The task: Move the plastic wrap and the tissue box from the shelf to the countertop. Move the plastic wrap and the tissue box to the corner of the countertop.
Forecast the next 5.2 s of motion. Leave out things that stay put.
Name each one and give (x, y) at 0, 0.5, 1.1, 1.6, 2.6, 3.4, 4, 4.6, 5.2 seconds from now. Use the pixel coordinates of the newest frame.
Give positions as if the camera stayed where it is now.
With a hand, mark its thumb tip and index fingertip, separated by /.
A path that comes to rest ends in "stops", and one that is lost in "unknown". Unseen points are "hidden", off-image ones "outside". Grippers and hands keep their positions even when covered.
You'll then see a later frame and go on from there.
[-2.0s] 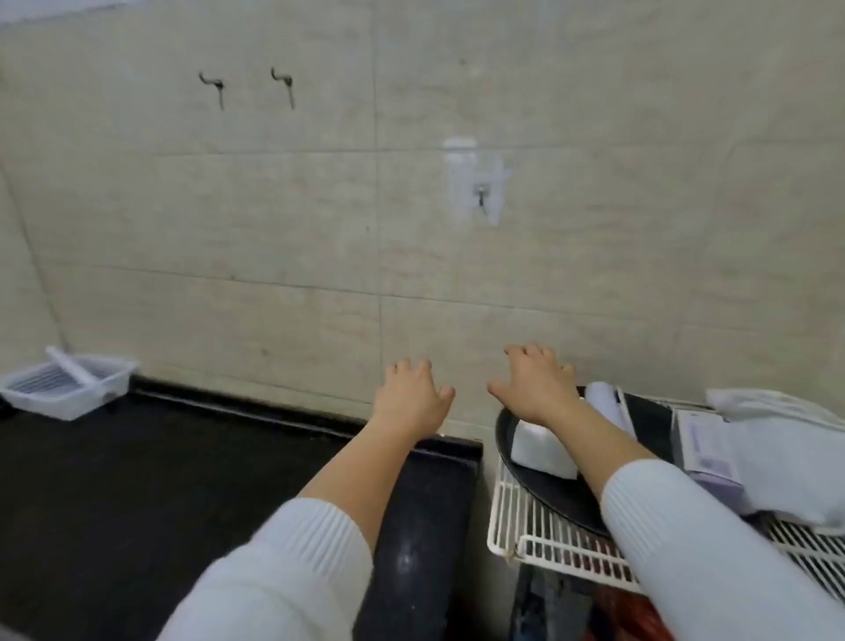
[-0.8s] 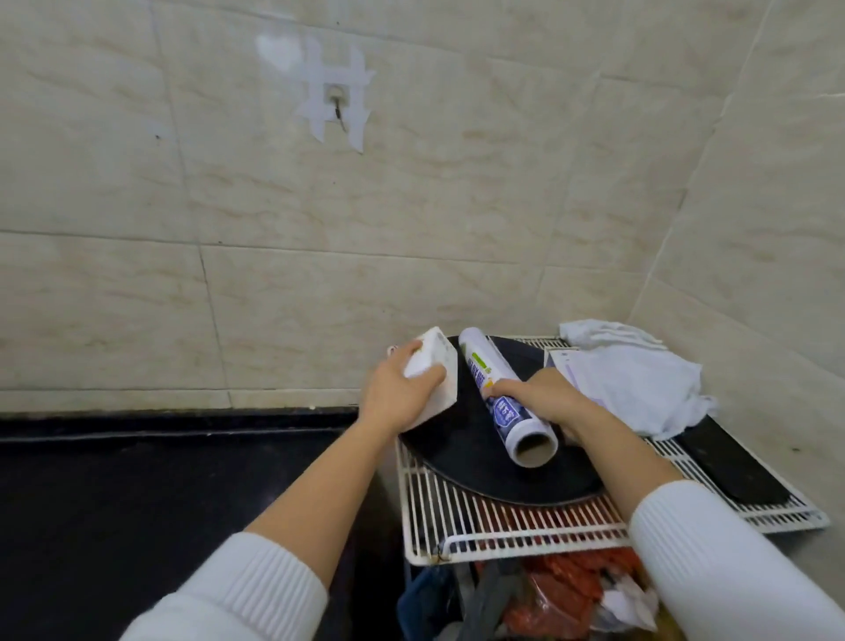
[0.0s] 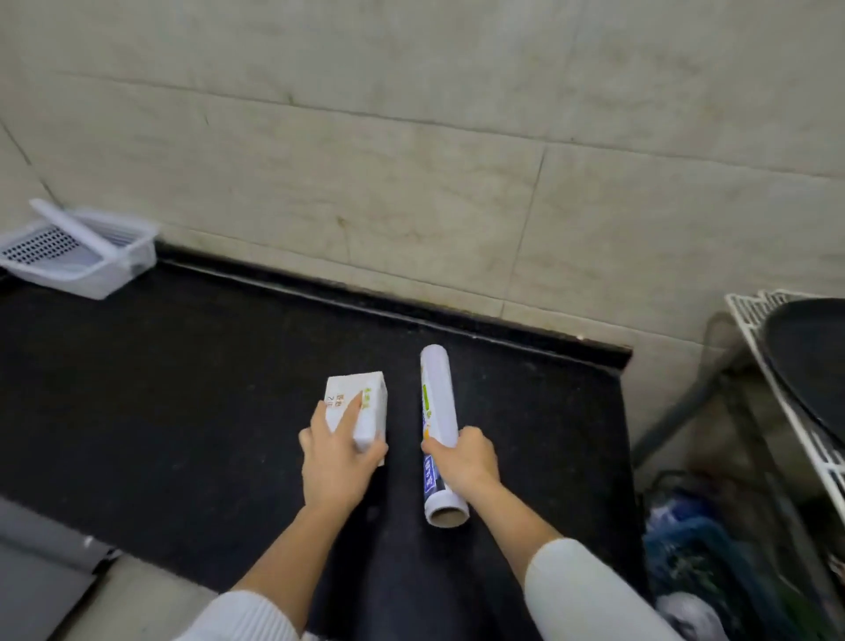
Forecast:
neat white tissue pack: (357, 410) (338, 429) (332, 431) (332, 431) (332, 431) (332, 431) (332, 431) (330, 425) outside
thick plastic wrap roll: (441, 434) (398, 456) (396, 459) (396, 459) (396, 459) (396, 459) (396, 459) (390, 453) (81, 424)
printed paper sleeve of plastic wrap: (438, 436) (395, 458) (396, 459) (396, 459) (396, 459) (396, 459) (396, 459) (390, 453) (81, 424)
lavender cardboard box: outside outside outside outside outside (488, 465) (481, 481) stops
left hand: (378, 440)/(355, 395) (350, 472)/(333, 428) (470, 352)/(467, 337) outside (833, 377)/(802, 350) (313, 482)/(296, 451) (283, 474)/(264, 459) (341, 453)/(316, 400) outside
right hand: (422, 440)/(446, 445) (376, 475)/(416, 463) (525, 385)/(554, 376) outside outside (471, 477)/(503, 456) (417, 443)/(446, 407) (368, 446)/(408, 436) (52, 415)/(109, 406)

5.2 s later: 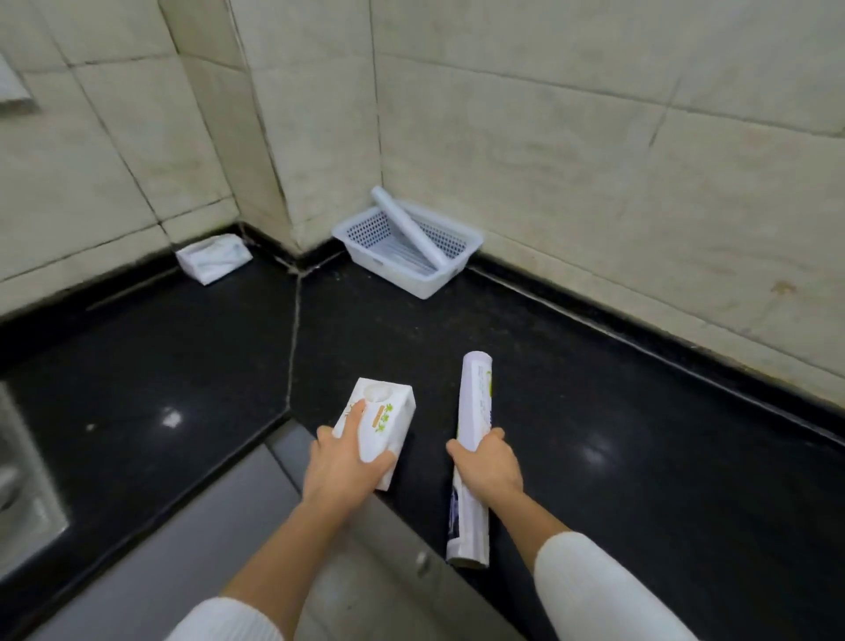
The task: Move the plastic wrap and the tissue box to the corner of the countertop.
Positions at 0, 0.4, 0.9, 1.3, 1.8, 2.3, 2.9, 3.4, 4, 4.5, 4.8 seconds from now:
neat white tissue pack: (375, 427) (271, 352) (246, 282) (245, 271) (238, 274) stops
thick plastic wrap roll: (471, 457) (355, 374) (326, 309) (321, 309) (316, 302) stops
printed paper sleeve of plastic wrap: (471, 457) (355, 374) (326, 309) (321, 309) (316, 302) stops
lavender cardboard box: outside outside outside outside outside outside outside outside (529, 428) (344, 334) (329, 332)
left hand: (388, 446)/(358, 395) (278, 363)/(249, 328) (248, 292)/(232, 263) (239, 285)/(231, 256) (316, 295)/(318, 278) (518, 417)/(523, 395) (728, 611)/(704, 540) (720, 615)/(705, 547) (488, 404)/(498, 416) (336, 311)/(343, 317) (337, 320)/(343, 305)
right hand: (451, 441)/(485, 440) (333, 362)/(366, 360) (308, 302)/(337, 303) (304, 302)/(337, 299) (350, 293)/(370, 295) (572, 448)/(607, 455) outside outside (522, 435)/(553, 435) (332, 348)/(352, 322) (345, 324)/(342, 318)

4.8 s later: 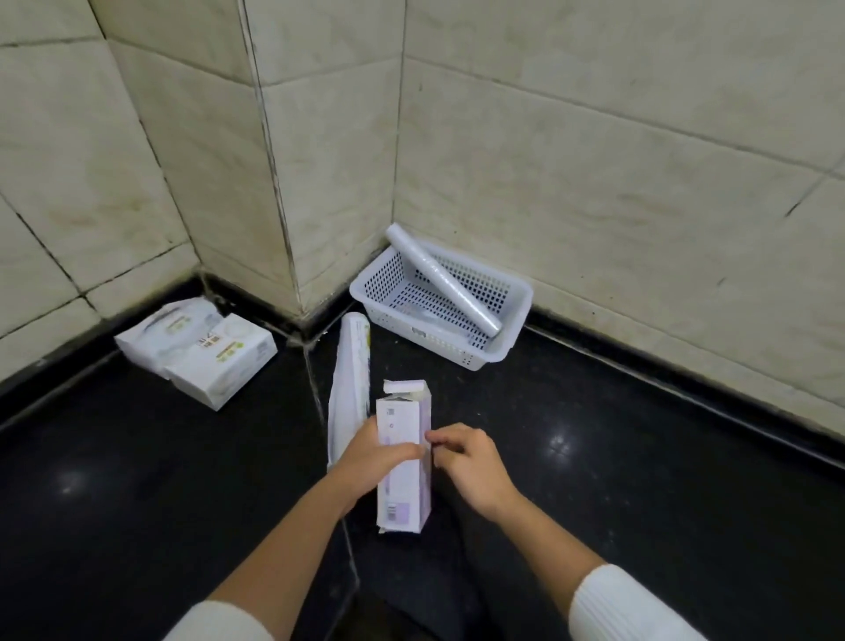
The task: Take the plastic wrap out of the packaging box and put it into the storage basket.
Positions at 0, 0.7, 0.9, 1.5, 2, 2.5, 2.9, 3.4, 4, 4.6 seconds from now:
lavender cardboard box: (403, 459) (469, 362) (469, 366) (466, 368) (466, 377) (448, 370) (447, 359) (512, 449) (515, 437) (515, 437)
bluish clear plastic bag bundle: hidden hidden hidden (465, 362) (483, 374) (501, 354) (520, 372) (538, 324) (431, 289) (411, 316)
left hand: (424, 450)/(414, 417) (468, 409)/(452, 339) (466, 415)/(449, 342) (461, 419)/(456, 345) (459, 422)/(467, 338) (452, 403)/(461, 326) (463, 391)/(493, 326) (543, 453)/(515, 406) (405, 325)/(386, 294) (402, 325)/(386, 295)
right hand: (433, 453)/(421, 439) (476, 337)/(465, 333) (468, 352)/(471, 357) (477, 354)/(456, 336) (497, 387)/(460, 365) (520, 357)/(522, 359) (512, 393)/(509, 376) (555, 341)/(545, 344) (441, 302)/(444, 300) (417, 330)/(414, 305)

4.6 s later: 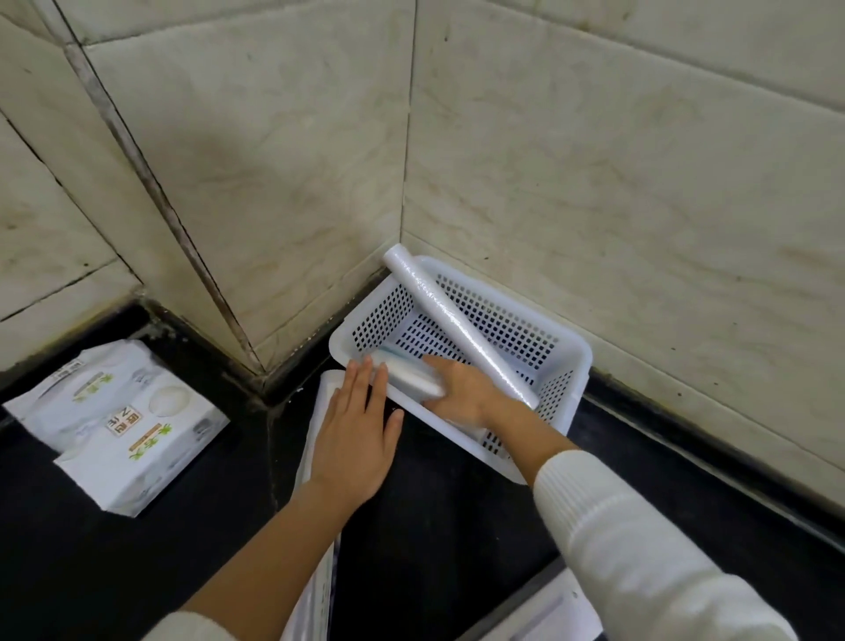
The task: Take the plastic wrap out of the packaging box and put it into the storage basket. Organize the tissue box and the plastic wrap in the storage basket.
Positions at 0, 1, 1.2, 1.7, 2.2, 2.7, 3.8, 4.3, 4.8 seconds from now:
neat white tissue pack: (144, 445) (144, 445) (144, 445) (144, 445) (144, 445) (144, 445) (140, 443) (144, 444) (123, 391)
thick plastic wrap roll: (314, 509) (326, 519) (334, 528) (338, 518) (422, 491) (439, 320) (449, 341) stops
printed paper sleeve of plastic wrap: (314, 509) (326, 517) (313, 529) (306, 540) (332, 541) (343, 508) stops
crumpled white tissue pack: (82, 393) (82, 393) (82, 393) (82, 393) (82, 393) (82, 393) (82, 393) (97, 391) (55, 321)
left hand: (398, 407)/(378, 359) (313, 529)/(308, 515) (320, 559)/(320, 532) (287, 597)/(318, 587) (326, 518)/(310, 476) (390, 393)/(375, 347) (90, 476)/(72, 430) (81, 437)/(70, 410) (22, 359)/(13, 357)
right hand: (422, 403)/(421, 358) (361, 541)/(352, 540) (352, 539)/(366, 512) (316, 534)/(357, 513) (424, 526)/(418, 492) (451, 366)/(470, 339) (189, 445)/(191, 416) (164, 464)/(150, 410) (156, 403)/(144, 370)

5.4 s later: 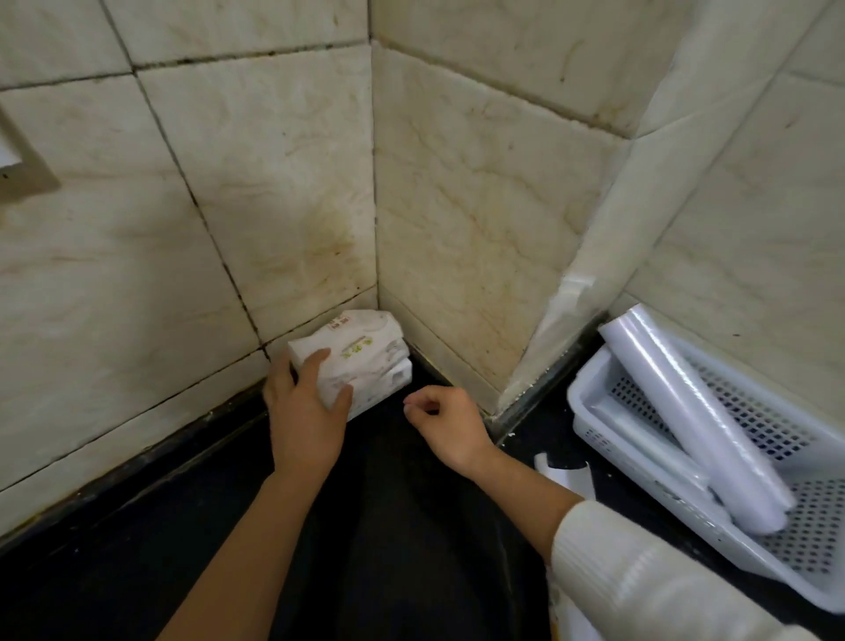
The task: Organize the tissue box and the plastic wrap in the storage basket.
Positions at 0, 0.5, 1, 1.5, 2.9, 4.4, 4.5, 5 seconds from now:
thick plastic wrap roll: (693, 423) (693, 423) (691, 399) (721, 394) (727, 374) (718, 385) stops
bluish clear plastic bag bundle: (650, 443) (650, 443) (650, 443) (650, 443) (650, 443) (660, 456) (659, 452) (680, 471)
whitish clear plastic bag bundle: (713, 502) (713, 502) (713, 502) (713, 502) (713, 502) (668, 482) (670, 482) (834, 459)
thin shiny plastic wrap roll: (714, 407) (714, 407) (714, 407) (700, 325) (696, 362) (744, 390) stops
left hand: (347, 387)/(325, 353) (636, 477)/(630, 436) (657, 435)/(609, 382) (648, 438)/(611, 384) (646, 437)/(609, 386) (625, 436)/(644, 426) (623, 431)/(645, 421) (643, 456)/(650, 463)
right hand: (408, 408)/(401, 406) (709, 445)/(700, 453) (695, 439)/(712, 415) (733, 424)/(747, 391) (707, 404)/(706, 383) (678, 497)/(689, 478) (688, 499)/(691, 489) outside

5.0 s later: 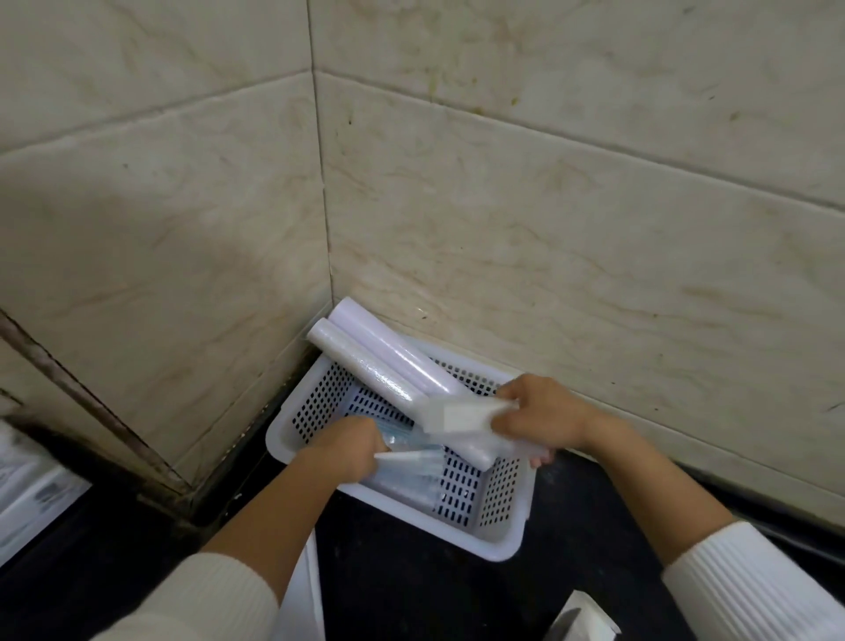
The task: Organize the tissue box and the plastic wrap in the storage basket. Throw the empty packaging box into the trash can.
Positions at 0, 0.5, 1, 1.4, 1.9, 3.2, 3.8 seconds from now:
printed paper sleeve of plastic wrap: (302, 595) (302, 595) (302, 595) (302, 595) (302, 595) (302, 595) outside
lavender cardboard box: (581, 619) (581, 619) (581, 619) (581, 619) (581, 619) (581, 619) outside
bluish clear plastic bag bundle: (407, 463) (436, 485) (434, 500) (414, 478) (418, 466) (430, 471) (430, 471)
whitish clear plastic bag bundle: (473, 422) (386, 406) (382, 462) (396, 466) (405, 477) (359, 452) (359, 452)
left hand: (371, 462)/(385, 465) (413, 486)/(410, 488) (362, 461)/(379, 429) (359, 468)/(363, 416) (367, 477)/(382, 453) (336, 576)/(292, 524) outside
right hand: (501, 421)/(499, 427) (411, 438)/(434, 435) (393, 480)/(382, 445) (441, 486)/(440, 471) (445, 507)/(438, 448) (527, 569)/(521, 560) outside

